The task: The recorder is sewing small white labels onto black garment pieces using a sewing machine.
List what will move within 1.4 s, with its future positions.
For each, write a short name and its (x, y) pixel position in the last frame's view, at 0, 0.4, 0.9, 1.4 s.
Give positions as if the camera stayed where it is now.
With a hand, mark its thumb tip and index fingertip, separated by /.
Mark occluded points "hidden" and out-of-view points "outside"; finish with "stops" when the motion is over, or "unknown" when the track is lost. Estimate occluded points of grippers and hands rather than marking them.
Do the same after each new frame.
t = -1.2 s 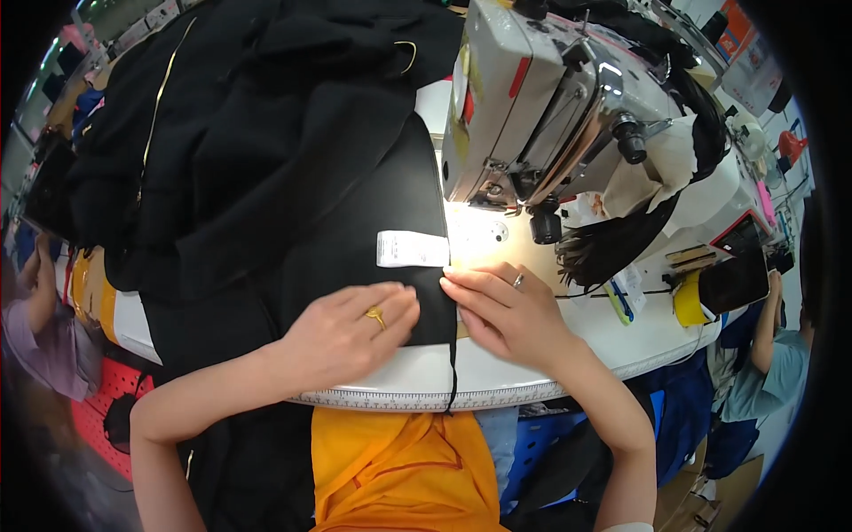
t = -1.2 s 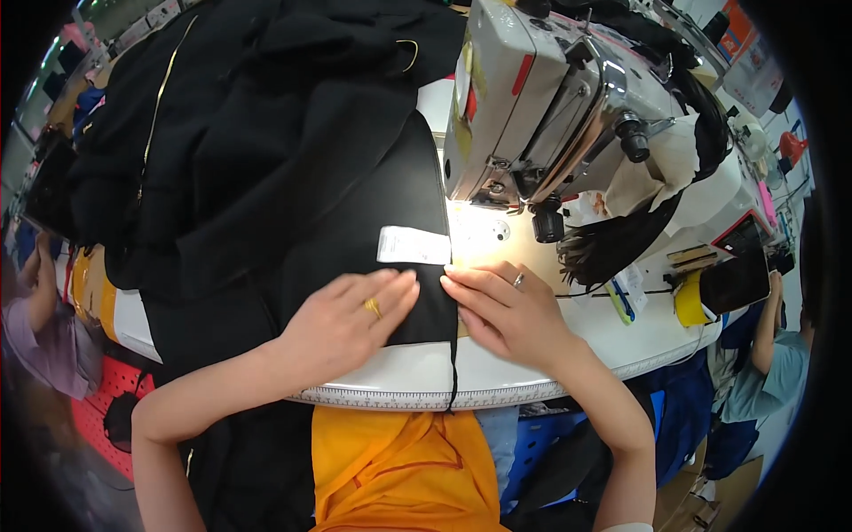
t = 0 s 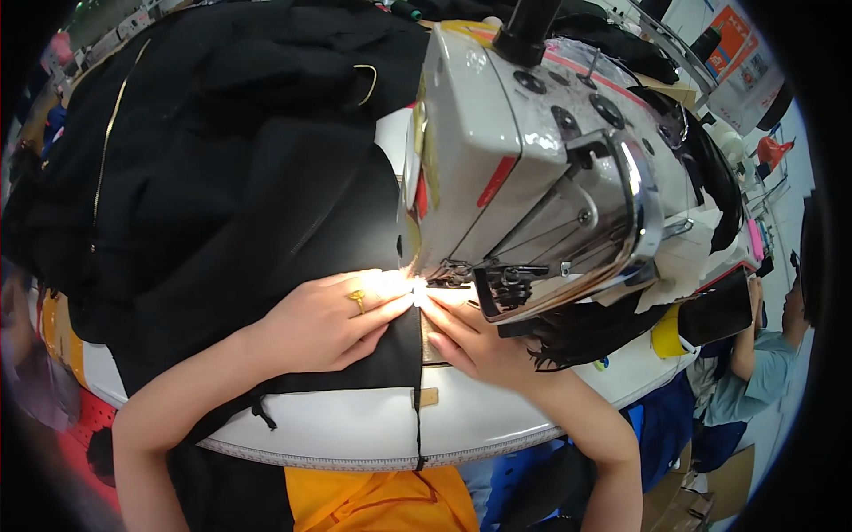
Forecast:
black zippered garment: (300, 246) (303, 242) (298, 217) (291, 320)
small white label: (390, 281) (389, 274) (391, 250) (430, 344)
left hand: (380, 330)/(408, 299) (375, 323)/(403, 298) (374, 293)/(401, 269) (357, 442)/(374, 429)
right hand: (436, 337)/(425, 304) (440, 330)/(427, 297) (454, 303)/(439, 285) (455, 379)/(439, 359)

